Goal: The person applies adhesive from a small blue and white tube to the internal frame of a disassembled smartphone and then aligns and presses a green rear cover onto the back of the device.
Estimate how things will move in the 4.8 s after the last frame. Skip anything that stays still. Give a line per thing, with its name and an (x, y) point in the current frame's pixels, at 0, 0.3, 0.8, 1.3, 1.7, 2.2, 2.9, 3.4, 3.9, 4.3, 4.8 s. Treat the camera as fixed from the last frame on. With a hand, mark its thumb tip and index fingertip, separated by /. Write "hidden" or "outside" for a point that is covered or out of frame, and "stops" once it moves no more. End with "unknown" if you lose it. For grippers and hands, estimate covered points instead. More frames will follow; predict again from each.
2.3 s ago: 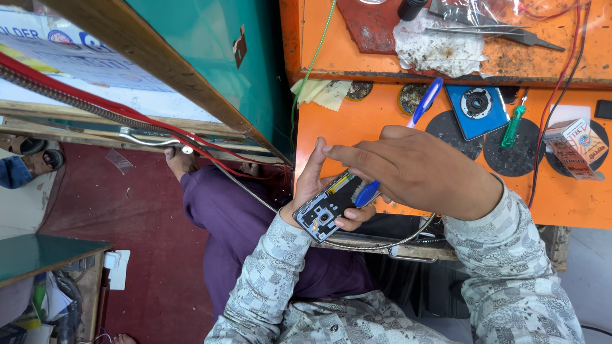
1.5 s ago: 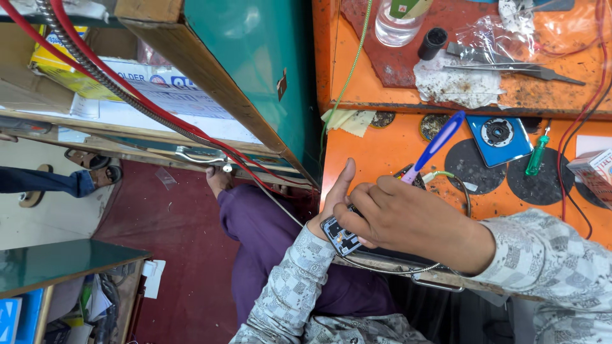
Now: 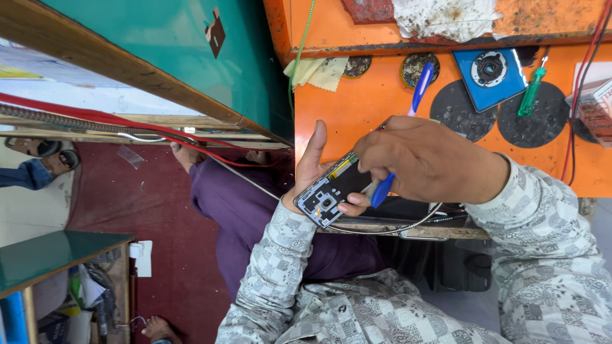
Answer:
smartphone with back cover removed: (337, 187) (350, 173) (351, 180) (355, 172) (355, 166) (353, 170) (357, 166) (356, 167) (357, 159) (345, 169) (354, 170)
blue toothbrush: (405, 129) (445, 120) (453, 104) (520, 35) outside outside outside outside outside (420, 92) (432, 77)
left hand: (316, 123)/(378, 145) (315, 122)/(390, 148) (315, 124)/(392, 149) (324, 117)/(399, 148) (324, 109)/(402, 139) (325, 116)/(399, 144) (332, 115)/(395, 146) (331, 118)/(393, 146) (331, 107)/(400, 138) (326, 106)/(396, 138) (322, 110)/(396, 146)
right hand: (381, 185)/(368, 164) (408, 142)/(406, 143) (395, 136)/(387, 114) (431, 51)/(440, 21) outside outside outside outside outside (362, 153)/(359, 138) (376, 137)/(368, 121)

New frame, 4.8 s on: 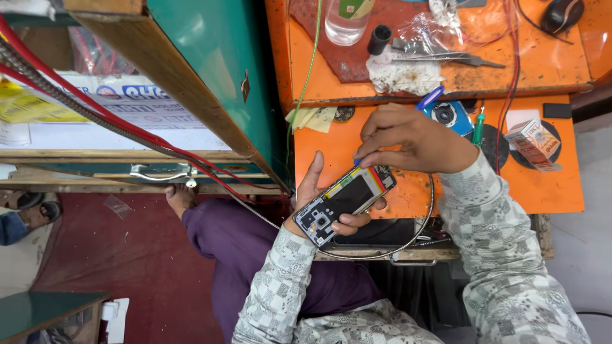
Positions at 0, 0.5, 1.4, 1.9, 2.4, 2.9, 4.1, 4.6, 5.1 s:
smartphone with back cover removed: (344, 201) (325, 210) (343, 202) (333, 206) (337, 201) (346, 196) (342, 194) (340, 193) (336, 194)
blue toothbrush: (402, 122) (363, 146) (412, 124) (383, 141) (395, 130) (412, 110) (422, 99) (418, 105) (415, 123)
left hand: (314, 150)/(379, 178) (313, 145)/(368, 169) (316, 147)/(375, 171) (315, 147)/(372, 167) (310, 147)/(374, 173) (321, 155)/(375, 176) (311, 162)/(372, 171) (319, 187)/(372, 174) (314, 190)/(373, 176)
right hand: (362, 170)/(355, 157) (332, 198)/(326, 187) (364, 174)/(359, 164) (344, 196)/(332, 182) (349, 189)/(345, 174) (360, 169)/(352, 155) (368, 155)/(363, 146) (365, 158)/(359, 146) (356, 157)/(354, 143)

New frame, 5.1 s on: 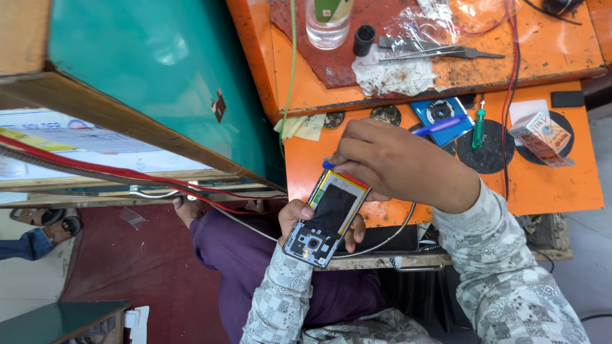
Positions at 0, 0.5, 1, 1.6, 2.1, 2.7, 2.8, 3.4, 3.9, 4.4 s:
smartphone with back cover removed: (329, 213) (327, 199) (323, 197) (326, 200) (323, 204) (324, 206) (329, 204) (322, 203) stops
blue toothbrush: (400, 140) (414, 185) (406, 194) (388, 207) (362, 253) (391, 207) (406, 185) (377, 194) (403, 189) (398, 190)
left hand: (305, 212)/(368, 190) (306, 191)/(351, 165) (299, 186)/(344, 173) (300, 192)/(352, 156) (300, 195)/(344, 143) (306, 190)/(347, 163) (311, 188)/(353, 180) (300, 191)/(346, 158) (306, 189)/(352, 176) (306, 188)/(347, 175)
right hand: (342, 179)/(339, 164) (363, 174)/(366, 164) (373, 171)/(379, 169) (366, 205)/(365, 203) (336, 241)/(341, 242) (352, 233)/(348, 225) (363, 222)/(357, 217) (343, 235)/(338, 231) (359, 223)/(356, 220) (355, 218)/(349, 209)

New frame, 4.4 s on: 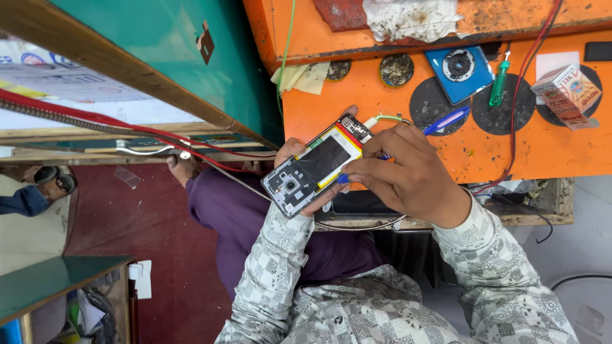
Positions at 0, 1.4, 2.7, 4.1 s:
blue toothbrush: (404, 147) (395, 149) (406, 180) (392, 173)
left hand: (301, 145)/(347, 132) (297, 154)/(341, 143) (299, 156)/(353, 121) (302, 149)/(354, 134)
right hand: (353, 178)/(348, 167) (349, 194)/(342, 185) (351, 193)/(349, 171) (352, 200)/(357, 195)

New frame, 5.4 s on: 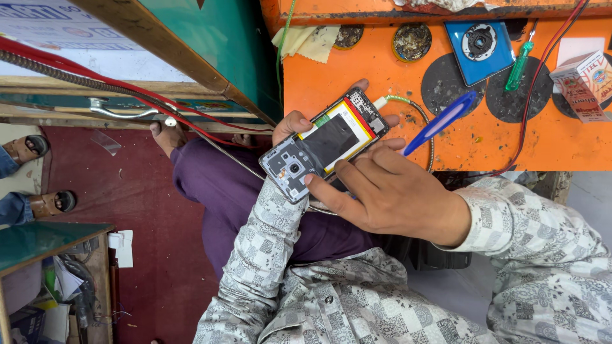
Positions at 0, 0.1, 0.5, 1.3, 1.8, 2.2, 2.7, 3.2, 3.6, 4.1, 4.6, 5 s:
smartphone with back cover removed: (323, 144) (322, 143) (324, 143) (323, 144) (324, 145) (323, 144) (321, 143) (323, 142) (325, 143) (331, 189) (320, 255) (361, 206)
blue toothbrush: (406, 153) (402, 154) (396, 158) (405, 165) (406, 177) (405, 178) (392, 177) (385, 180) (404, 212) (464, 89) (437, 70) (437, 70)
left hand: (307, 119)/(368, 82) (307, 118)/(366, 81) (307, 122)/(368, 95) (305, 126)/(364, 99) (310, 122)/(367, 90) (309, 121)/(364, 80) (307, 121)/(362, 79) (302, 124)/(354, 115) (308, 123)/(366, 79) (311, 179)/(378, 135) (327, 218)/(376, 193) (308, 216)/(343, 187)
right hand: (343, 185)/(310, 176) (344, 186)/(312, 181) (337, 188)/(329, 190) (363, 190)/(368, 182) (354, 171)/(352, 153) (345, 183)/(323, 169) (328, 187)/(322, 175) (350, 182)/(356, 167) (363, 220)/(365, 211) (410, 115)/(429, 66) (341, 278)/(317, 234) (345, 237)/(376, 181)

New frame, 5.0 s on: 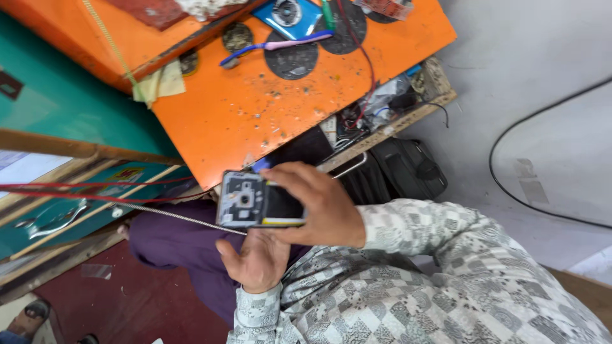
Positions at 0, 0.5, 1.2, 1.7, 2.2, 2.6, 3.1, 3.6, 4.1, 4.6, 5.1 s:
smartphone with back cover removed: (268, 201) (265, 207) (268, 212) (269, 215) (235, 169) (232, 161) (224, 172) (226, 177) stops
blue and white adhesive tube: hidden hidden hidden (403, 107) (315, 93) (190, 33) (189, 22) (197, 4) outside (207, 1) outside
left hand: (236, 236)/(259, 191) (254, 214)/(267, 179) (259, 219)/(270, 181) (250, 226)/(273, 182) (202, 162)/(247, 134) (206, 155)/(243, 120) (195, 152)/(228, 121) (197, 153)/(233, 123) (198, 156)/(241, 126) (201, 157)/(242, 126) (203, 157)/(244, 128)
right hand: (273, 234)/(265, 173) (349, 163)/(349, 135) (370, 118)/(391, 104) (393, 119)/(400, 107) (316, 118)/(295, 96) (223, 92)/(189, 29) (201, 71)/(189, 35) (212, 12)/(194, 8) outside outside/(206, 6) outside

